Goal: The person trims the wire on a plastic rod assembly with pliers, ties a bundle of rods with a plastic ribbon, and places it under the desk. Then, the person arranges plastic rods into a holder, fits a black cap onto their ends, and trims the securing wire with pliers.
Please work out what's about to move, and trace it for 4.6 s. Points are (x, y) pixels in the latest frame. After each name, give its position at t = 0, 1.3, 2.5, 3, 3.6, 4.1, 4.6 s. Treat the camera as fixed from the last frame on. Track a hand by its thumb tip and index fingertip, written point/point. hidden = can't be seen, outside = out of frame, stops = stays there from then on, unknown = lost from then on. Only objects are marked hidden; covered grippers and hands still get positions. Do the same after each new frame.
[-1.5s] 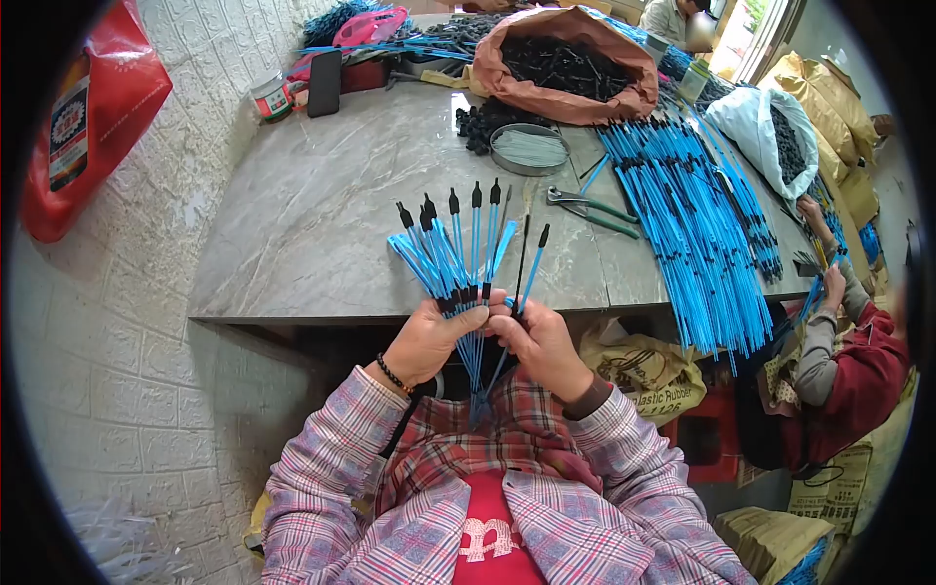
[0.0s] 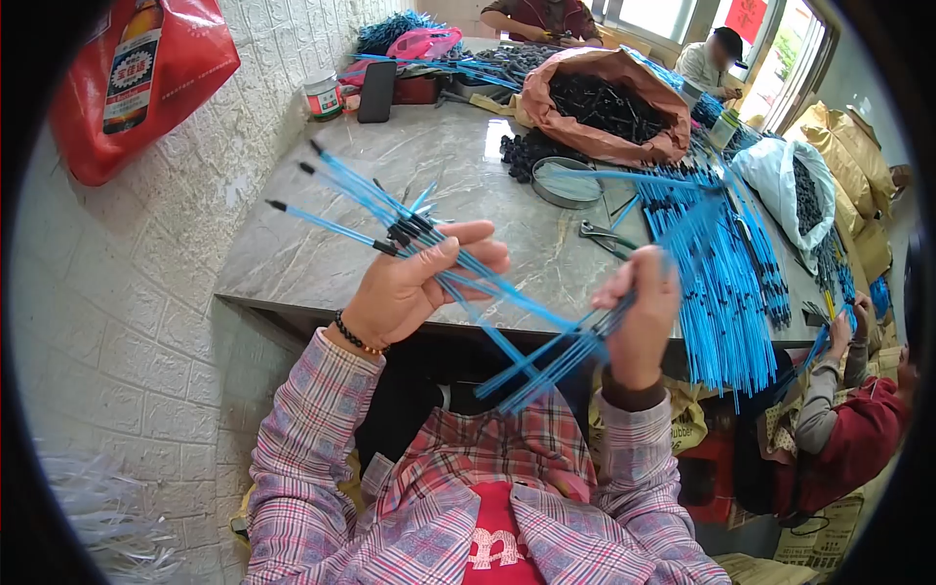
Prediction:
bundle of blue rods with black tips: (475, 285) (479, 245) (499, 321) (491, 300) (502, 318) (502, 313) (509, 266)
left hand: (444, 236)/(482, 228) (499, 270)/(516, 254) (488, 378)/(485, 355) (508, 343)/(534, 319) (520, 321)/(548, 294) (529, 316)/(548, 294) (527, 304)/(540, 295)
right hand: (644, 254)/(628, 265) (532, 386)/(537, 383) (475, 284)/(470, 264) (473, 283)/(454, 248) (473, 275)/(461, 249) (472, 274)/(459, 249) (535, 184)/(539, 173)

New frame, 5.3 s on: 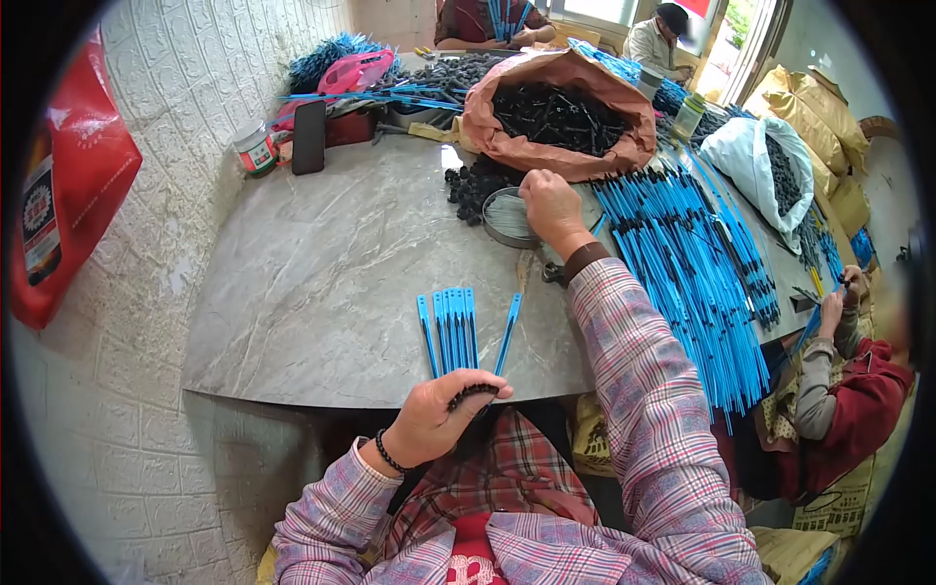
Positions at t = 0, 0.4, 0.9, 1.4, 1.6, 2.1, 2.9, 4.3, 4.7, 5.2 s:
bundle of blue rods with black tips: (461, 358) (461, 369) (459, 383) (456, 385) (455, 387) (454, 386) (456, 392) (457, 404) stops
thin metal wire: hidden hidden (500, 364) (485, 368) (482, 372) (480, 369) (471, 373) (447, 369) hidden hidden
left hand: (485, 397)/(499, 383) (483, 386)/(493, 363) (480, 383)/(491, 360) (481, 381)/(488, 356) (477, 384)/(489, 361) (474, 383)/(491, 357) (472, 385)/(488, 356) (471, 385)/(490, 364) (464, 386)/(484, 367) (469, 391)/(488, 373)
right hand: (523, 191)/(528, 191) (536, 343)/(534, 337) (526, 373)/(517, 366) (512, 377)/(501, 370) (509, 381)/(500, 374) (506, 374)/(501, 370) (501, 377)/(493, 371) (481, 381)/(466, 368) (470, 372)/(463, 372) (471, 369)/(472, 370)

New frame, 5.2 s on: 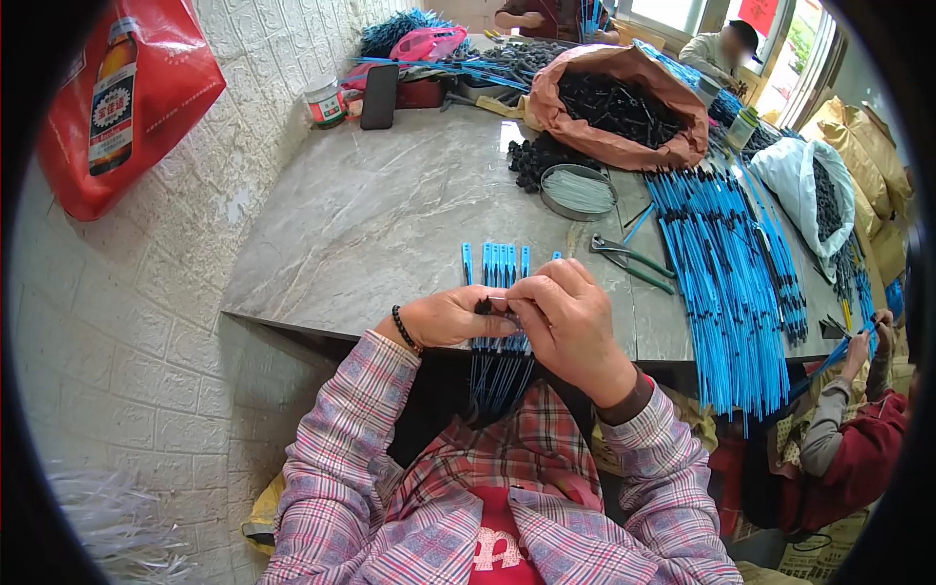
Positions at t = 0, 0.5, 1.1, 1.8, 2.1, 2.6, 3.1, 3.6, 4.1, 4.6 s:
bundle of blue rods with black tips: (499, 342) (502, 345) (503, 348) (506, 343) (514, 338) (528, 313) (529, 323) (528, 307) (526, 313) (526, 316)
thin metal wire: hidden hidden hidden (509, 302) (530, 327) (539, 385) (537, 411) (532, 402) stops
left hand: (512, 330)/(532, 318) (514, 333)/(531, 321) (514, 334)/(531, 322) (516, 337)/(541, 308) (531, 359)/(563, 334) (518, 374)/(550, 361) (519, 362)/(563, 364) (524, 352)/(563, 357) (517, 365)/(559, 361) (515, 368)/(559, 366)
right hand: (521, 299)/(522, 299) (514, 301)/(516, 300) (518, 302)/(518, 301) (530, 272)/(516, 251) (480, 295)/(473, 278) (503, 253)/(500, 233) (500, 247)/(490, 221) (577, 176)/(579, 178) (583, 275)/(577, 269) (577, 292)/(571, 287)

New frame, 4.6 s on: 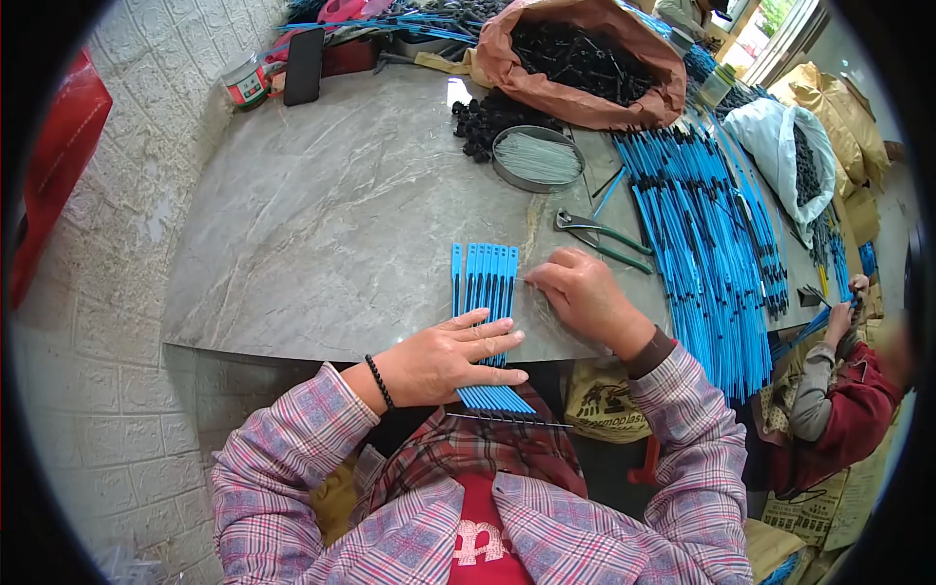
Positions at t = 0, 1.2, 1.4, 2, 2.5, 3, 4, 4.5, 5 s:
bundle of blue rods with black tips: (484, 322) (483, 316) (480, 314) (479, 312) (477, 309) (476, 309) (475, 305) (470, 321) (457, 437)
thin metal wire: (507, 420) (509, 416) (508, 412) (504, 416) (499, 410) (503, 409) (499, 400) (486, 392) (458, 433)
thin metal wire: (519, 279) (517, 270) (512, 272) (506, 273) (495, 270) (488, 270) (466, 267) (498, 310) (544, 372)
left hand: (477, 381)/(527, 379) (475, 378)/(528, 378) (473, 377)/(527, 377) (468, 374)/(528, 377) (469, 372)/(529, 375) (473, 374)/(526, 374) (468, 377)/(518, 370) (474, 389)/(499, 380) (490, 451)/(497, 427)
right hand: (543, 285)/(535, 280) (534, 279)/(537, 271) (531, 279)/(533, 269) (527, 286)/(529, 278) (520, 280)/(521, 271) (516, 278)/(514, 269) (504, 281)/(489, 263) (437, 350)/(424, 316) (460, 452)/(449, 428)

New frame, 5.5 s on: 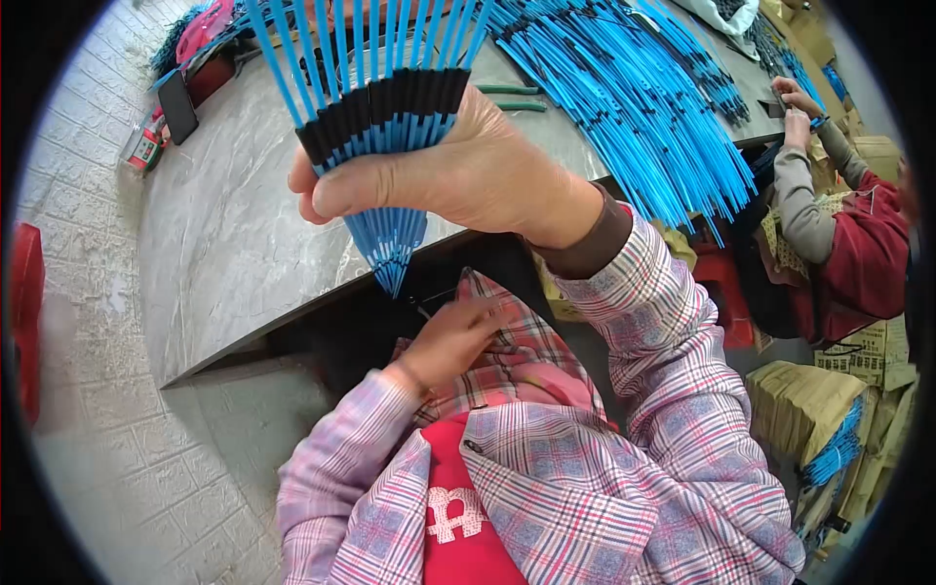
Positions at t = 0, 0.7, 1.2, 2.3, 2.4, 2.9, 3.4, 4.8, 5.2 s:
bundle of blue rods with black tips: (383, 124) (393, 260) (422, 327) (397, 308) (400, 308) (412, 298) (397, 318) (371, 328) (373, 327)
thin metal wire: hidden hidden (412, 306) (379, 316) (379, 317) (392, 304) (375, 319) (354, 327) (353, 326)
black plastic cap: hidden hidden hidden hidden hidden (303, 110) (342, 299) (332, 323) (335, 320)
left hand: (492, 337)/(503, 322) (436, 372)/(428, 346) (416, 368)/(413, 341) (281, 130)/(292, 118) (292, 88)/(293, 81) (296, 117)/(298, 116) (326, 298)/(344, 279) (320, 320)/(327, 310) (324, 325)/(329, 309)
right hand: (319, 214)/(305, 180) (370, 319)/(356, 302) (416, 355)/(410, 347) (384, 322)/(377, 323) (386, 319)/(380, 323) (397, 309)/(390, 314) (380, 330)/(378, 336) (356, 339)/(359, 347) (355, 337)/(360, 346)

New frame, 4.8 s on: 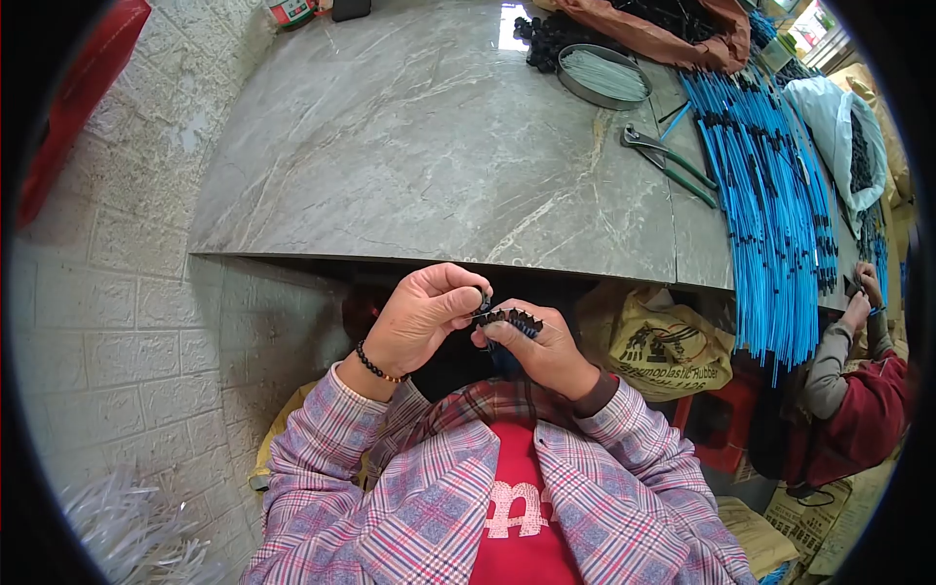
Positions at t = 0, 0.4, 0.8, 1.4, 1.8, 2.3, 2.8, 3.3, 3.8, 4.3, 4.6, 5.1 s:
bundle of blue rods with black tips: (509, 323) (512, 323) (515, 322) (511, 318) (501, 317) (503, 322) (507, 329) (512, 365) (519, 316) (504, 325) stops
thin metal wire: (490, 313) (491, 312) (502, 315) (506, 312) (501, 306) (483, 313) (487, 319) (482, 360) (491, 328) (499, 298) (504, 294) (509, 303)
black plastic cap: (481, 301) (482, 298) (473, 305) (476, 309) (466, 298) (474, 312) (480, 319) (498, 370) (495, 303) (483, 312) stops
left hand: (471, 293)/(478, 285) (470, 298)/(476, 283) (481, 324)/(482, 286) (476, 328)/(482, 288) (473, 320)/(477, 280) (475, 335)/(483, 294) (480, 340)/(490, 295) (494, 387)/(507, 361) (510, 321)/(506, 276) (490, 333)/(504, 298) (496, 321)/(495, 281) (500, 329)/(502, 294)
right hand: (490, 327)/(482, 334) (491, 325)/(485, 333) (491, 325)/(486, 332) (486, 327)/(481, 330) (477, 322)/(479, 317) (483, 327)/(484, 316) (485, 338)/(480, 319) (499, 381)/(490, 369) (498, 323)/(491, 307) (492, 344)/(498, 328) (488, 327)/(512, 330) (486, 330)/(488, 318)

